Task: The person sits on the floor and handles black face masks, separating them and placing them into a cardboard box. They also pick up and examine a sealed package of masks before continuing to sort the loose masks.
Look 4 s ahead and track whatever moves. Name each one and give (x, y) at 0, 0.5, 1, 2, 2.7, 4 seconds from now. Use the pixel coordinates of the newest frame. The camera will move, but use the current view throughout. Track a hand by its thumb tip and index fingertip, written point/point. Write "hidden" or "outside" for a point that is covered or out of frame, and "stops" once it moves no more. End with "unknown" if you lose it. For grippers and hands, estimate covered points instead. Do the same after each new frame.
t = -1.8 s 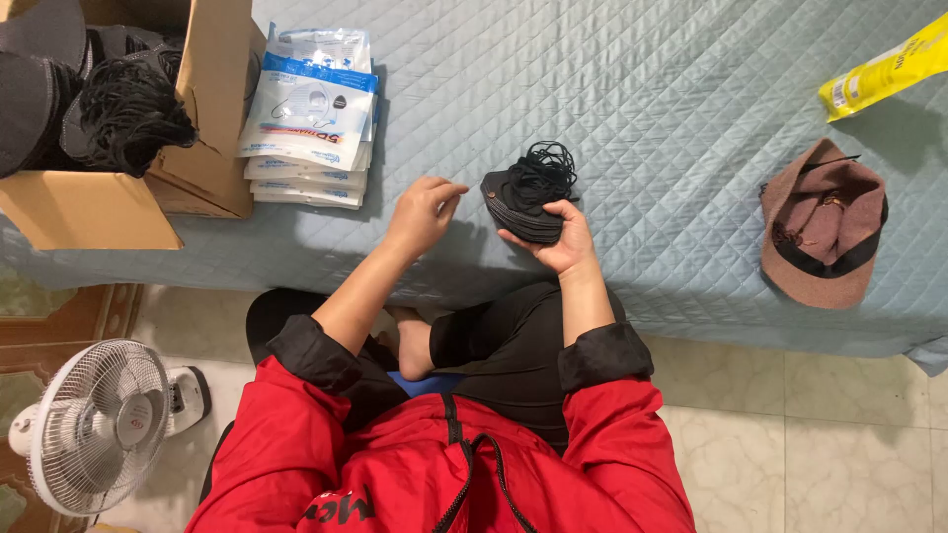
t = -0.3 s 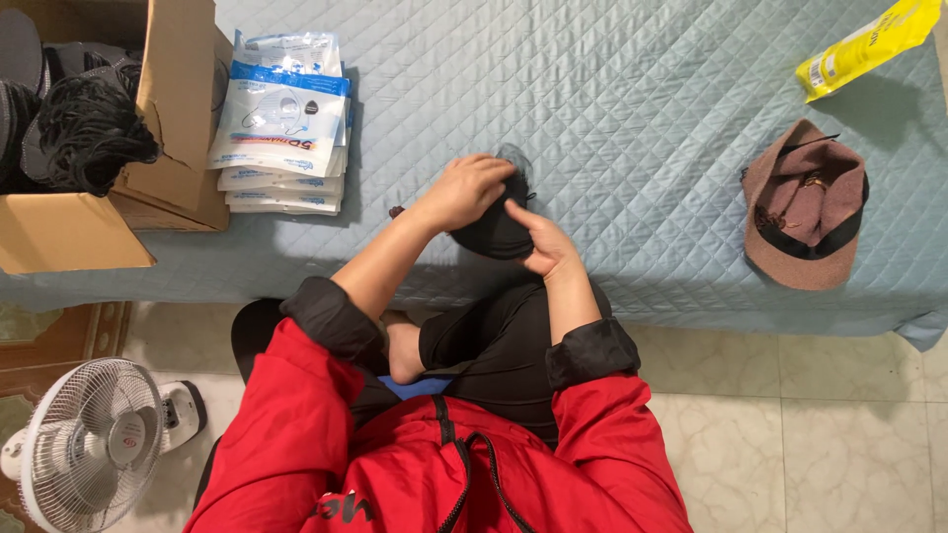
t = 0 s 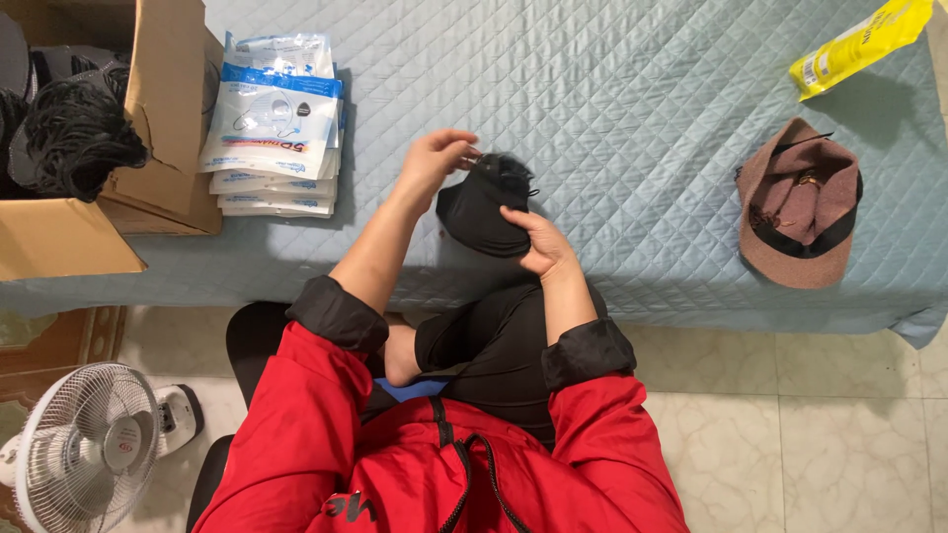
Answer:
stack of black face masks: (484, 212) (506, 211) (519, 221) (553, 184) (558, 181) (520, 195)
black face mask: hidden (500, 198) (506, 171) (390, 43) (479, 174) (454, 157)
left hand: (468, 147)/(476, 137) (474, 189)/(466, 168) (468, 162)/(467, 156) (394, 57)/(406, 46) (493, 188)/(482, 148) (499, 193)/(489, 155)
right hand: (497, 208)/(487, 205) (539, 178)/(493, 199) (548, 175)/(504, 193) (586, 186)/(558, 181) (598, 176)/(558, 183) (549, 176)/(511, 173)

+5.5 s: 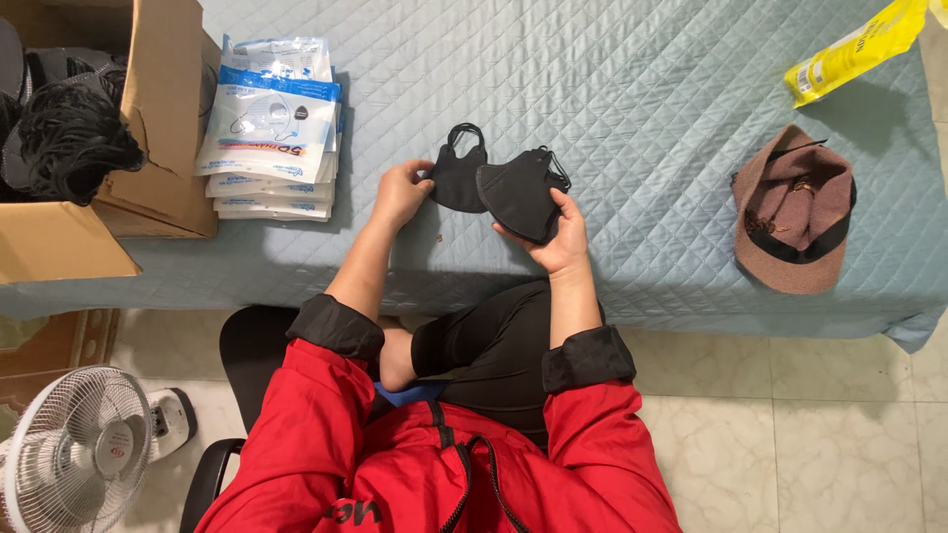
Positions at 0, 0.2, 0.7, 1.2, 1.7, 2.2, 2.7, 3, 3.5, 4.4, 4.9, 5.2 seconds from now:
stack of black face masks: (521, 194) (515, 196) (510, 201) (509, 201) (507, 202) (511, 206) (539, 191) (545, 186) (522, 187) (509, 195) (491, 203) (496, 203)
black face mask: hidden hidden hidden hidden (497, 208) (496, 206) (474, 150) (462, 176) (439, 176) stops
left hand: (433, 185)/(433, 168) (430, 183)/(421, 163) (471, 192)/(466, 173) (473, 200)/(464, 179) (468, 201)/(465, 188) (477, 214)/(465, 201) (444, 150)/(442, 134) (435, 177)/(434, 165) (430, 176)/(422, 164) (391, 224)/(394, 219) (434, 211)/(427, 191) (456, 218)/(444, 194)
right hand: (550, 186)/(524, 185) (543, 185)/(518, 188) (534, 187)/(508, 193) (528, 188)/(505, 196) (524, 186)/(508, 195) (521, 187)/(506, 193) (556, 182)/(545, 186) (567, 182)/(557, 188) (555, 186)/(541, 190) (537, 185)/(518, 189) (516, 192)/(499, 196) (515, 194)/(501, 195)

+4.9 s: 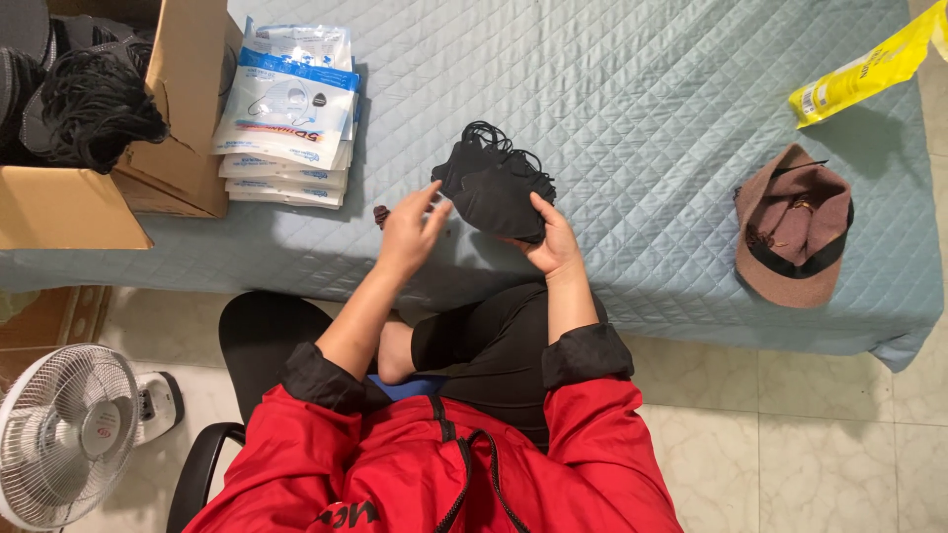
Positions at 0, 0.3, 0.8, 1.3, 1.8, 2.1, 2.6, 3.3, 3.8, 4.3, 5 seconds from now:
stack of black face masks: (504, 200) (508, 200) (536, 199) (565, 185) (551, 183) (543, 185) (540, 184) (531, 184) stops
black face mask: hidden (493, 198) (506, 175) (486, 170) (464, 159) stops
left hand: (447, 204)/(441, 183) (467, 212)/(458, 188) (464, 184)/(468, 174) (446, 179)/(447, 167) (462, 191)/(462, 180) (537, 427)/(566, 398) (525, 526)/(558, 525) (453, 224)/(450, 223) (452, 229)/(450, 221) (443, 226)/(442, 227) (522, 351)/(525, 290)
right hand: (529, 190)/(512, 193) (527, 192)/(513, 193) (540, 184)/(525, 187) (582, 184)/(571, 188) (566, 181)/(555, 185) (561, 183)/(549, 187) (556, 188)/(547, 182) (552, 182)/(540, 188) stops

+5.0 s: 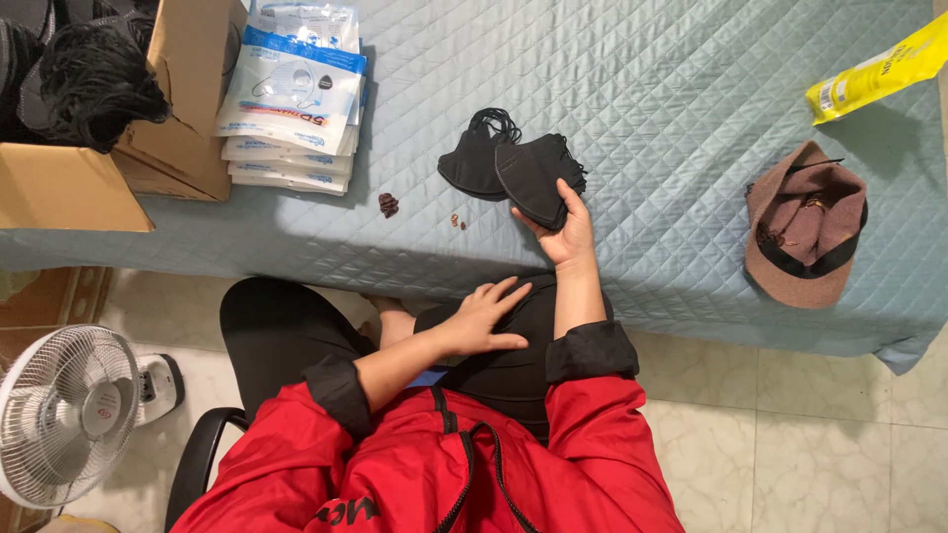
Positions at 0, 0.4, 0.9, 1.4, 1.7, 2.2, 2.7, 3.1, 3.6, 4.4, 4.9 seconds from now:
stack of black face masks: (536, 178) (532, 180) (529, 195) (530, 197) (540, 195) (573, 190) (561, 193) (543, 191) (540, 188) (529, 181) (530, 184)
black face mask: hidden hidden hidden hidden (534, 183) (495, 137) (465, 160) stops
left hand: (527, 348)/(531, 286) (484, 318)/(496, 301) (499, 189)/(485, 162) (492, 191)/(488, 176) (496, 178)/(494, 177) (457, 145)/(458, 142) (432, 152)/(430, 147) (391, 200)/(389, 197) (392, 202)/(390, 199) (388, 202)/(385, 197) outside
right hand: (558, 177)/(543, 180) (554, 180)/(539, 183) (542, 190)/(524, 192) (545, 192)/(528, 194) (561, 192)/(545, 194) (589, 188)/(576, 193) (577, 190)/(566, 197) (560, 188)/(552, 194) (556, 186)/(548, 189) (547, 179)/(538, 182) (548, 185)/(537, 178)

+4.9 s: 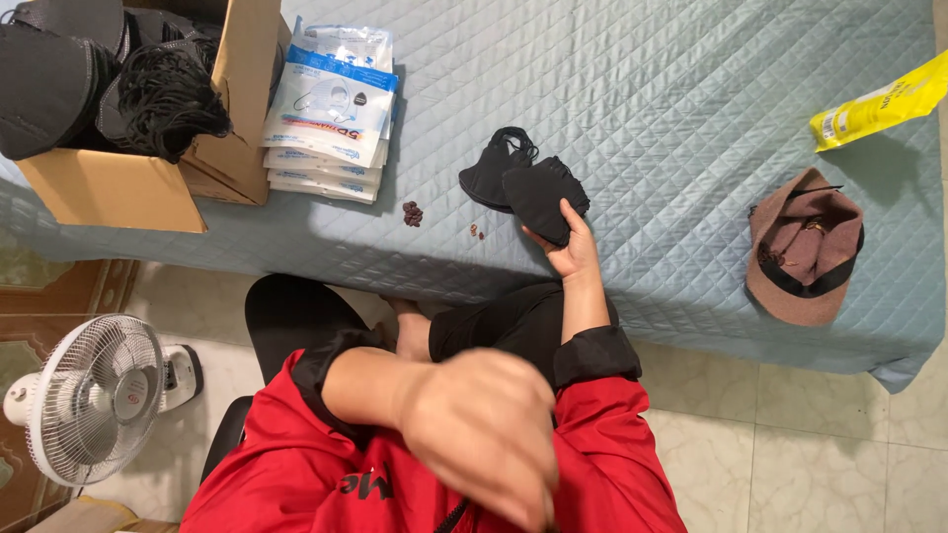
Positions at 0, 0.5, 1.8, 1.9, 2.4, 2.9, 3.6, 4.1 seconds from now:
stack of black face masks: (544, 198) (539, 200) (562, 204) (575, 194) (568, 195) (549, 196) (537, 201) (566, 197)
black face mask: hidden hidden (533, 172) (529, 146) (508, 174) (501, 173) (512, 173) (512, 173)
black face mask: hidden hidden hidden hidden hidden hidden (531, 197) (516, 151)
left hand: (531, 527)/(549, 511) (529, 490)/(564, 495) (482, 167)/(487, 154) (474, 149)/(476, 137) (463, 174)/(463, 162) (467, 175)/(463, 161) (501, 190)/(499, 168) (474, 151)/(474, 144)
right hand: (561, 200)/(551, 193) (558, 205)/(547, 195) (570, 195)/(558, 197) (589, 193)/(576, 196) (583, 192)/(572, 197) (569, 195)/(558, 197) (548, 198)/(541, 198) (579, 192)/(566, 194)

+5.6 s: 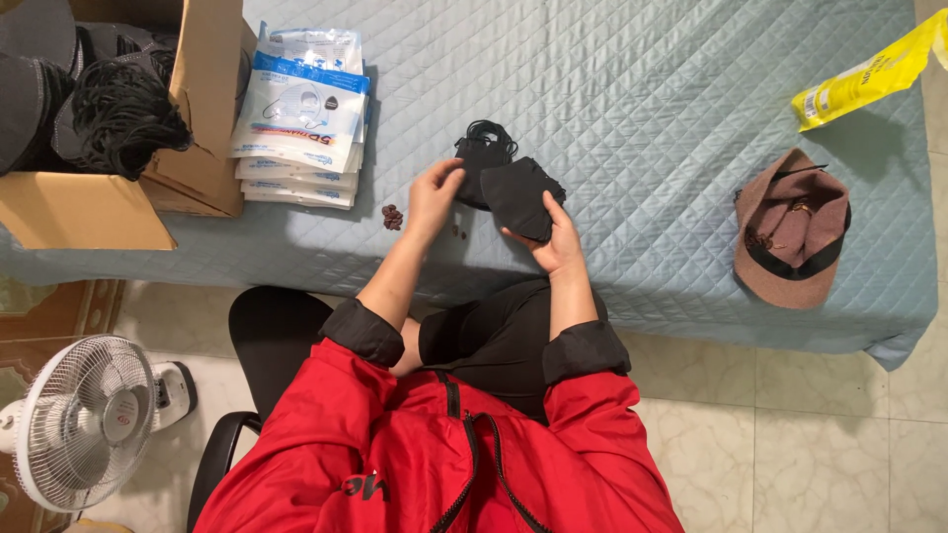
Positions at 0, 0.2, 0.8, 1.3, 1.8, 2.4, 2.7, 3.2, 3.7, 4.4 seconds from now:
stack of black face masks: (520, 197) (519, 199) (534, 199) (559, 191) (556, 192) (544, 191) (534, 194) (522, 199) (523, 200) (560, 191)
black face mask: hidden hidden (514, 192) (481, 175) (483, 175) (481, 175) (478, 162) (478, 162) (478, 162) hidden
black face mask: hidden hidden hidden hidden hidden hidden hidden hidden (515, 196) (479, 167)
left hand: (462, 170)/(463, 158) (488, 182)/(482, 165) (477, 176)/(480, 170) (444, 172)/(445, 168) (445, 172)/(446, 165) (447, 175)/(448, 166) (449, 176)/(449, 167) (483, 176)/(480, 158) (485, 183)/(486, 177) (448, 167)/(449, 161)
right hand: (543, 188)/(527, 194) (539, 189)/(523, 194) (550, 188)/(539, 190) (572, 187)/(564, 192) (570, 188)/(561, 193) (560, 188)/(551, 193) (558, 185)/(543, 191) (542, 189)/(526, 192) (541, 189)/(528, 192) (582, 187)/(567, 192)

